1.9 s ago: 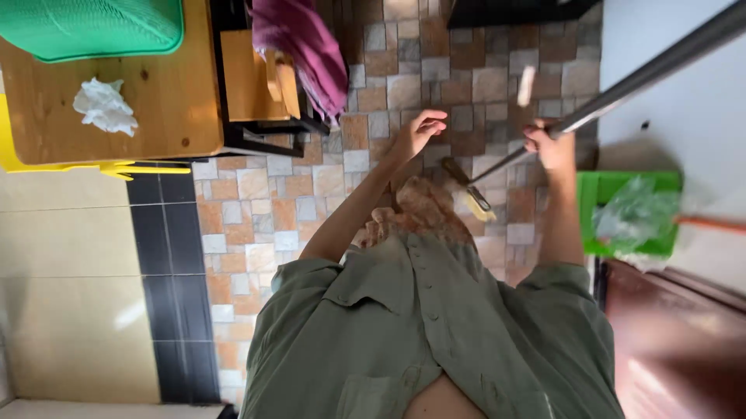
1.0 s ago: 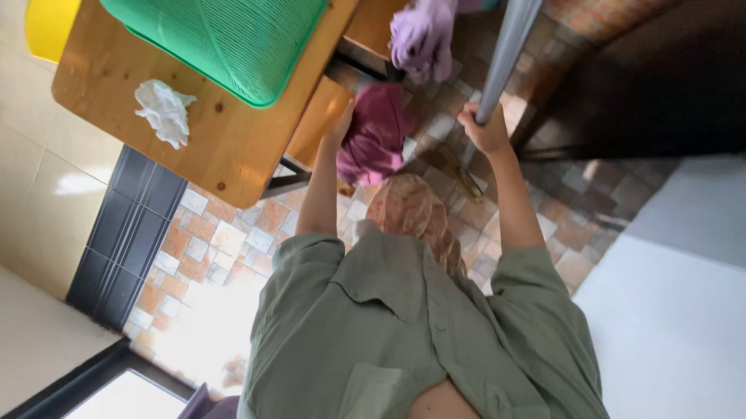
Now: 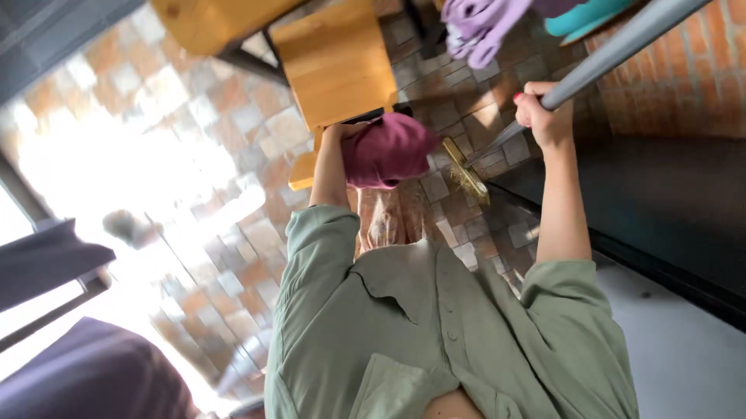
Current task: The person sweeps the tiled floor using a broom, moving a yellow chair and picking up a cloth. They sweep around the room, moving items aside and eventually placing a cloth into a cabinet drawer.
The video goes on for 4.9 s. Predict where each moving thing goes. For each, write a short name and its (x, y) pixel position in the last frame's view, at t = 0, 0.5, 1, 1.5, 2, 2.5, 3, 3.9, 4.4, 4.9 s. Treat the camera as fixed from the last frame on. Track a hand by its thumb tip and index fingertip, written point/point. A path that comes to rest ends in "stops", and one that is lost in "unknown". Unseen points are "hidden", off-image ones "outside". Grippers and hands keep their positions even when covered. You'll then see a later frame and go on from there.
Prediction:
broom with grey handle: (543, 105) (442, 163) (329, 217) (362, 196) (539, 92) (655, 55) (650, 67) (487, 151) (373, 191) (322, 263)
wooden chair with black legs: (338, 81) (338, 155) (290, 247) (249, 310) (223, 312) stops
wooden chair with black legs: (434, 17) (434, 17) (434, 17) (434, 17) (434, 17) outside outside (358, 133) (291, 194) (282, 188)
maroon cloth: (387, 151) (375, 244) (334, 306) (282, 319) (273, 328) stops
lilac cloth: (487, 26) (487, 26) (487, 26) (487, 26) (487, 26) outside (495, 7) (350, 200) (287, 277) (273, 282)
left hand: (371, 123)/(356, 112) (355, 217)/(347, 212) (320, 296)/(319, 291) (239, 318)/(239, 319) (383, 83)/(380, 71) outside (463, 6)/outside (308, 222)/(313, 215) (250, 301)/(254, 294) (277, 365)/(239, 327)
right hand: (517, 98)/(536, 115) (422, 153)/(441, 166) (312, 211)/(331, 220) (343, 185)/(360, 195) (519, 76)/(534, 97) (635, 36)/(647, 60) (633, 47)/(645, 70) (470, 135)/(486, 151) (353, 184)/(366, 195) (332, 239)/(336, 239)

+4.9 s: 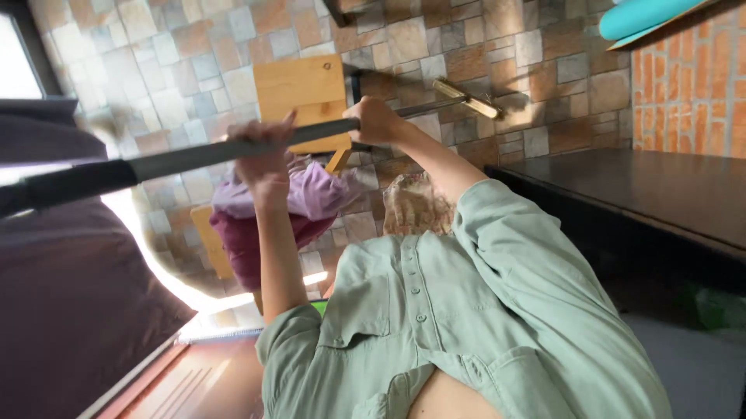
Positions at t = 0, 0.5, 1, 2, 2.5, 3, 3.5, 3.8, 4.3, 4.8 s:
broom with grey handle: (344, 126) (439, 40) (492, 3) (468, 46) (418, 10) (380, 112) outside (400, 3) (387, 69) (405, 145)
left hand: (285, 176)/(258, 128) (374, 130)/(387, 138) (450, 69)/(455, 77) (400, 83)/(408, 108) (369, 78)/(382, 90) (316, 196)/(337, 200) (377, 74)/(398, 90) (363, 81)/(379, 90) (344, 168)/(361, 175) (354, 243)/(376, 251)
right hand: (353, 129)/(357, 130) (427, 63)/(428, 57) (484, 8)/(484, 7) (445, 62)/(452, 70) (411, 35)/(413, 28) (380, 134)/(377, 129) outside/(450, 11) (388, 14)/(393, 16) (380, 89)/(383, 87) (395, 169)/(396, 163)

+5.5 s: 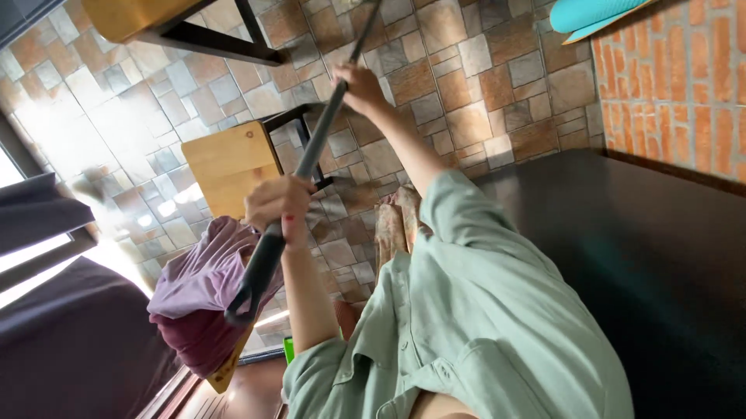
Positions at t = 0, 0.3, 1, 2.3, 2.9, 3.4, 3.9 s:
broom with grey handle: (342, 88) (370, 158) (437, 67) (514, 171) (484, 182) (438, 198) (478, 190)
left hand: (292, 210)/(302, 216) (269, 335)/(267, 318) (349, 146)/(353, 162) (432, 205)/(436, 206) (387, 249)/(382, 257) (298, 261)/(312, 267) (396, 233)/(387, 235)
right hand: (334, 84)/(340, 88) (358, 155)/(362, 156) (415, 71)/(416, 71) (513, 148)/(513, 150) (476, 161)/(471, 164) (436, 178)/(436, 183) (476, 163)/(478, 166)

